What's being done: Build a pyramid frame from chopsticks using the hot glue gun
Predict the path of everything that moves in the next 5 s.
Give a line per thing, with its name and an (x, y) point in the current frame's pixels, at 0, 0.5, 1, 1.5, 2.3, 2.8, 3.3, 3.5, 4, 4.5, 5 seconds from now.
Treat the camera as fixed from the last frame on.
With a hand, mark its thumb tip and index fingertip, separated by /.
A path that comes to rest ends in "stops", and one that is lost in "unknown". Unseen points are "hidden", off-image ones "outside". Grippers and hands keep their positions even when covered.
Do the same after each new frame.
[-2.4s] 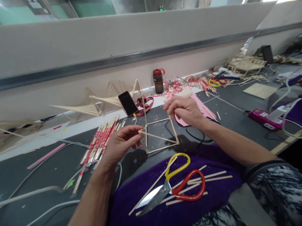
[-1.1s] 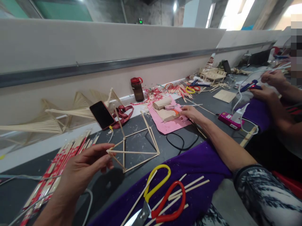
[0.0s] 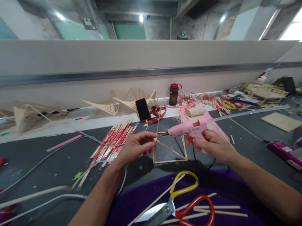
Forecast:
pink hot glue gun: (193, 127) (187, 136) (184, 134) (184, 132) (184, 131) (184, 130) (186, 131) (197, 123) (212, 119) (207, 128) (207, 128)
right hand: (193, 142)/(190, 143) (189, 147)/(194, 151) (187, 145)/(193, 149) (187, 142)/(194, 149) (186, 142)/(194, 150) (186, 141)/(195, 150) (188, 142)/(196, 151) (199, 134)/(195, 138) (208, 119)/(211, 125) (190, 132)/(188, 133) (159, 137)/(154, 136)

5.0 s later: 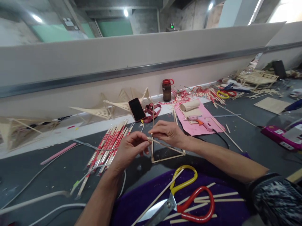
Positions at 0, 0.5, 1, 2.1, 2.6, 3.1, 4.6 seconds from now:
wooden chopstick frame: (165, 145) (165, 146) (165, 146) (164, 148) (166, 146) (165, 141) (165, 138)
left hand: (152, 143)/(147, 142) (151, 144)/(148, 143) (151, 144)/(148, 143) (151, 145)/(148, 144) (151, 146)/(148, 142) (153, 157)/(148, 154) (153, 158)/(153, 160)
right hand: (152, 137)/(148, 136) (152, 140)/(147, 141) (151, 140)/(147, 141) (151, 140)/(147, 142) (157, 135)/(150, 135) (191, 124)/(186, 122) (177, 126)/(175, 126)

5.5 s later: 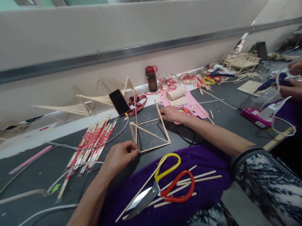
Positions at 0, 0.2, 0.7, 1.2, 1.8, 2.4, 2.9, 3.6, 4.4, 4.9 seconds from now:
wooden chopstick frame: (150, 131) (149, 131) (149, 132) (148, 132) (149, 131) (149, 131) (147, 132) (144, 132) (144, 128) (143, 128)
left hand: (138, 151)/(136, 154) (138, 152)/(138, 154) (140, 152)/(139, 155) (140, 152)/(139, 154) (140, 152)/(138, 154) (140, 151)/(139, 153) (137, 152)/(136, 152) (129, 146)/(128, 144) (131, 126)/(131, 125) (131, 127)/(131, 123)
right hand: (162, 116)/(162, 117) (171, 122)/(170, 123) (173, 142)/(174, 143) (174, 142)/(174, 143) (173, 138)/(175, 139) (180, 127)/(173, 129) (164, 117)/(163, 116) (163, 119)/(162, 120) (161, 133)/(163, 136) (168, 138)/(164, 134)

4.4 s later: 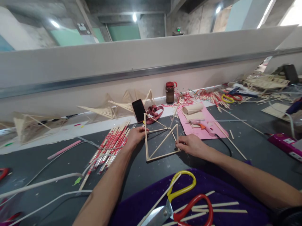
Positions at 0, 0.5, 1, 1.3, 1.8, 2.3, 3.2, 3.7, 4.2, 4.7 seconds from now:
left hand: (149, 133)/(148, 132) (149, 134)/(149, 130) (140, 140)/(141, 133) (141, 148)/(139, 149) (176, 164)/(176, 165) (167, 158)/(169, 160) (163, 160)/(165, 162) stops
right hand: (178, 145)/(178, 148) (184, 152)/(179, 146) (200, 154)/(197, 156) (204, 144)/(203, 143) (184, 136)/(183, 136) (184, 137)/(181, 138) (176, 85)/(174, 86) (175, 122)/(171, 122) (180, 87)/(179, 88) (175, 73)/(174, 74)

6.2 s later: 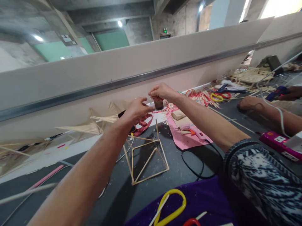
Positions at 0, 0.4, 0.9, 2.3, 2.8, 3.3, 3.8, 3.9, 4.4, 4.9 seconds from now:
left hand: (155, 109)/(150, 101) (157, 97)/(156, 93) (155, 100)/(156, 100) (149, 101)/(147, 99) (152, 107)/(151, 108) (128, 83)/(133, 92) (144, 184)/(146, 184) (147, 199)/(144, 214) (139, 214)/outside (127, 192)/(131, 187)
right hand: (151, 95)/(149, 96) (150, 93)/(149, 94) (157, 92)/(155, 91) (153, 99)/(149, 100) (152, 99)/(148, 99) (170, 112)/(168, 112) (171, 143)/(168, 145) (170, 146)/(168, 148) (158, 156)/(154, 146) (155, 148)/(154, 148)

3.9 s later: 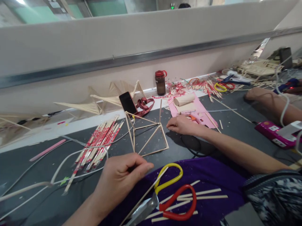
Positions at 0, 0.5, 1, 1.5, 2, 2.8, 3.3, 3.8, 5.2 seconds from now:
wooden chopstick frame: (147, 136) (147, 138) (147, 138) (147, 139) (144, 141) (144, 140) (147, 139) (150, 137) (156, 136)
left hand: (150, 164)/(147, 176) (141, 178)/(141, 188) (131, 160)/(134, 157) (124, 132)/(126, 127) (127, 131)/(129, 126) (136, 123)/(137, 122) (150, 132)/(152, 127) (160, 129)/(161, 123) (155, 134)/(155, 128)
right hand: (170, 128)/(168, 131) (159, 136)/(154, 127) (156, 128)/(155, 129) (143, 133)/(140, 132) (138, 133)/(140, 135) (155, 121)/(157, 125) (169, 108)/(166, 106) (161, 105)/(156, 103) (153, 118)/(150, 118)

